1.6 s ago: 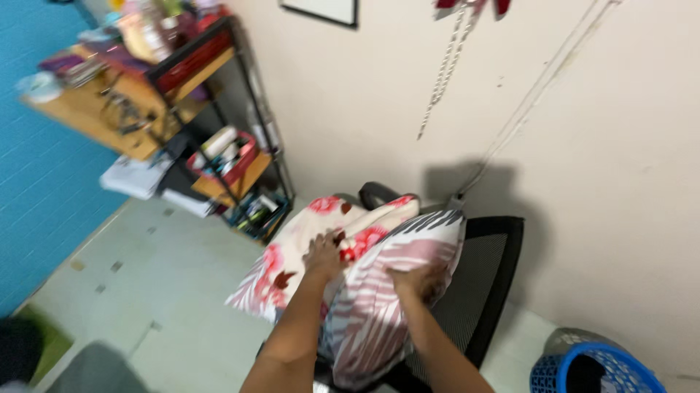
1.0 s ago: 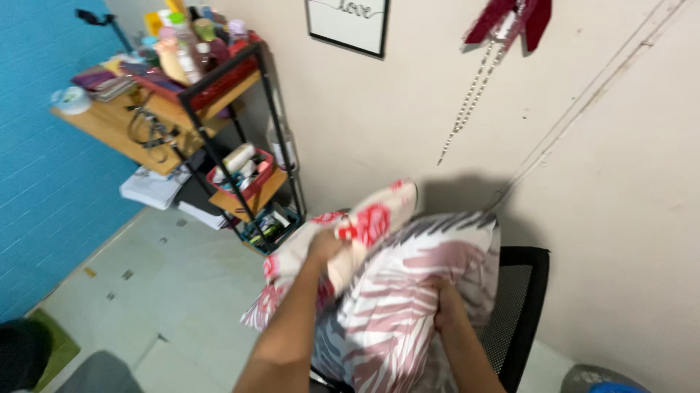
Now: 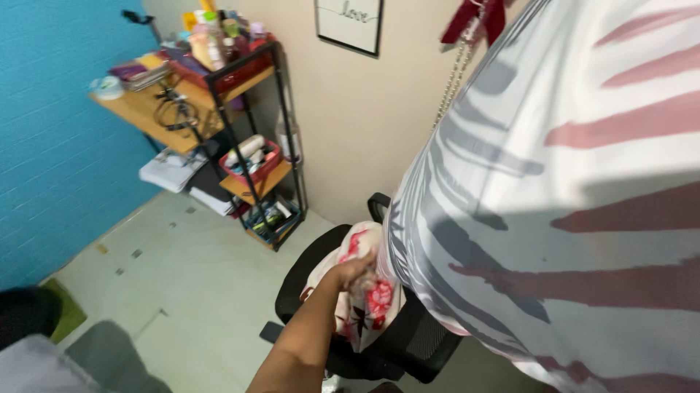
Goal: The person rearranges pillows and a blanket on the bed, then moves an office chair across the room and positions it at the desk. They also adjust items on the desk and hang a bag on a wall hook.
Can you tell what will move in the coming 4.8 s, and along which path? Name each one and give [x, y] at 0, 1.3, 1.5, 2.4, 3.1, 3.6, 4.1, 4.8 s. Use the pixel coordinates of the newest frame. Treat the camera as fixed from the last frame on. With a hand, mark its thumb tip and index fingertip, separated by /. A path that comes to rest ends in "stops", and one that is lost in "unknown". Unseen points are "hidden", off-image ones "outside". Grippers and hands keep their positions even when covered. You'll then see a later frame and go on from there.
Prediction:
cream floral blanket: [359, 284] hidden hidden hidden [310, 339] [322, 287] [334, 281] [295, 279]

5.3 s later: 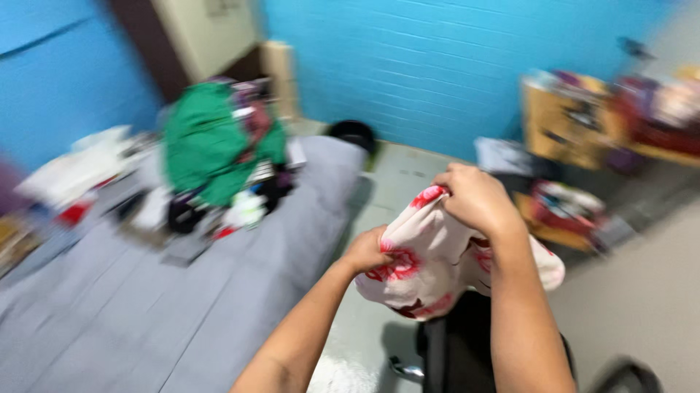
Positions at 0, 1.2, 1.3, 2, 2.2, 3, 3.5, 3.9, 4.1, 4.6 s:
cream floral blanket: [443, 257] outside outside hidden hidden hidden hidden hidden hidden hidden
black mesh office chair: [470, 349] [470, 349] [470, 349] outside outside [460, 326] [418, 279] [410, 247] [413, 235] [420, 210]
left hand: [396, 262]/[396, 236] outside outside/[46, 388] outside outside [446, 373]/[451, 370] [404, 299]/[415, 300] [374, 227]/[394, 232] [371, 204]/[385, 209] [369, 165]/[375, 169]
right hand: [449, 197]/[434, 186] [99, 390]/[91, 379] [140, 355]/[136, 342] outside outside outside [530, 325]/[552, 328] [468, 264]/[475, 275] [449, 237]/[453, 261] [409, 189]/[418, 211]

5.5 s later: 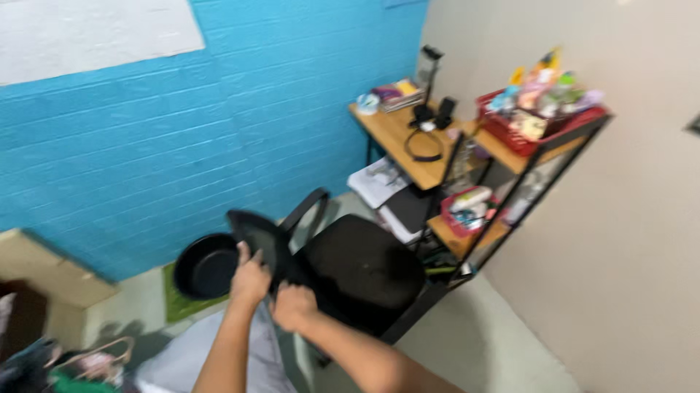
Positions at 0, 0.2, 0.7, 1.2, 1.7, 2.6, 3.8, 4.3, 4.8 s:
black mesh office chair: [334, 273] [328, 266] [318, 247] [312, 237] [310, 219] [299, 194] [316, 196] [305, 192] [303, 188]
left hand: [265, 267]/[259, 249] [266, 244]/[250, 236] [264, 250]/[242, 225] [252, 227]/[241, 199] [239, 211]/[239, 174] [257, 154]/[269, 133] [262, 253]/[250, 232] [257, 230]/[240, 212] [249, 264]/[248, 227]
right hand: [269, 305]/[284, 295] [254, 279]/[266, 269] [321, 293]/[320, 269] [349, 252]/[347, 221] [322, 204]/[314, 177] [310, 190]/[309, 163] [396, 202]/[388, 184] [385, 195]/[377, 181] [377, 199]/[375, 179]

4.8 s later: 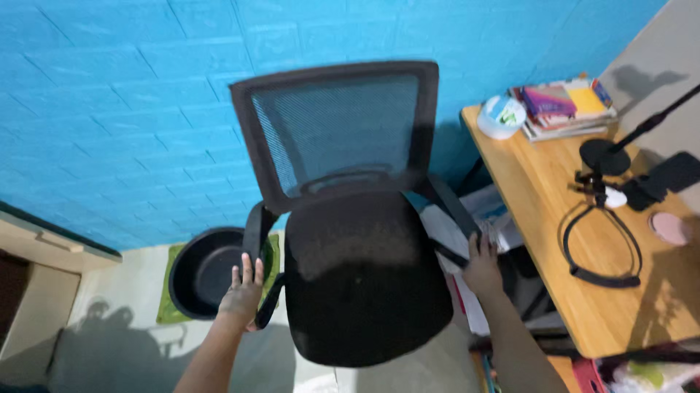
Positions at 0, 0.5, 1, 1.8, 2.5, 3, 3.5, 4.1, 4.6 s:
left hand: [248, 330]/[260, 266] [262, 287]/[257, 264] [460, 336]/[482, 296] unknown
right hand: [468, 262]/[474, 229] [460, 264]/[460, 249] [466, 340]/[464, 309] unknown

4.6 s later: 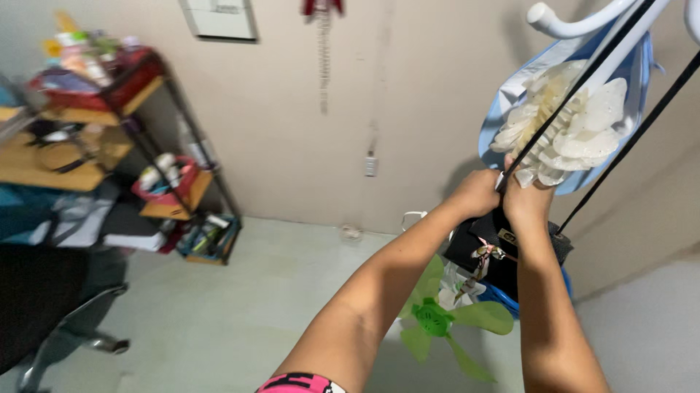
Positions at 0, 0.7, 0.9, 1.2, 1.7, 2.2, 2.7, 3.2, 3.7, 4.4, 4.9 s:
white coat rack with hanging items: [512, 191] [285, 119] [262, 116] [250, 110] [242, 103] [246, 97] [243, 92] stops
left hand: [499, 194]/[502, 187] [290, 127]/[293, 121] [270, 116]/[276, 111] [259, 114]/[265, 113] [252, 111]/[253, 107] [251, 107]/[247, 97] [249, 98]/[232, 81] [260, 98]/[240, 74] [330, 131]/[326, 106] [482, 258]/[485, 234] [497, 283]/[504, 263]
right hand: [508, 159]/[514, 157] [270, 99]/[275, 96] [250, 99]/[255, 94] [238, 89]/[245, 89] [234, 87]/[243, 89] [245, 95]/[251, 92] [244, 97]/[262, 87] [262, 99]/[264, 91] [324, 124]/[323, 117] [479, 246]/[480, 240] [501, 269]/[503, 264]

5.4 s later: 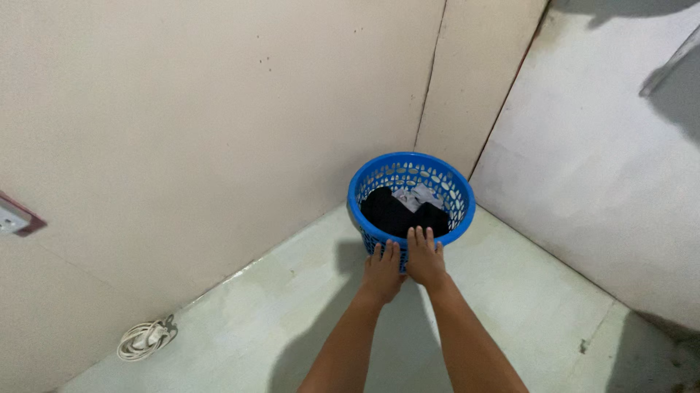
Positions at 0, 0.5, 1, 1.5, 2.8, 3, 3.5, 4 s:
blue laundry basket: [411, 205] [412, 204] [412, 211] [348, 246] [152, 352] [151, 362] hidden hidden
left hand: [407, 275]/[396, 242] [389, 272]/[388, 243] [369, 275]/[369, 247] [347, 309]/[349, 301] [202, 391]/[197, 389] [249, 371]/[241, 354] [574, 264]/[580, 271] unknown
right hand: [406, 252]/[408, 221] [417, 257]/[411, 223] [400, 260]/[401, 246] [369, 311]/[361, 291] outside/[204, 374] [251, 380]/[233, 337] [585, 296]/[581, 253] unknown

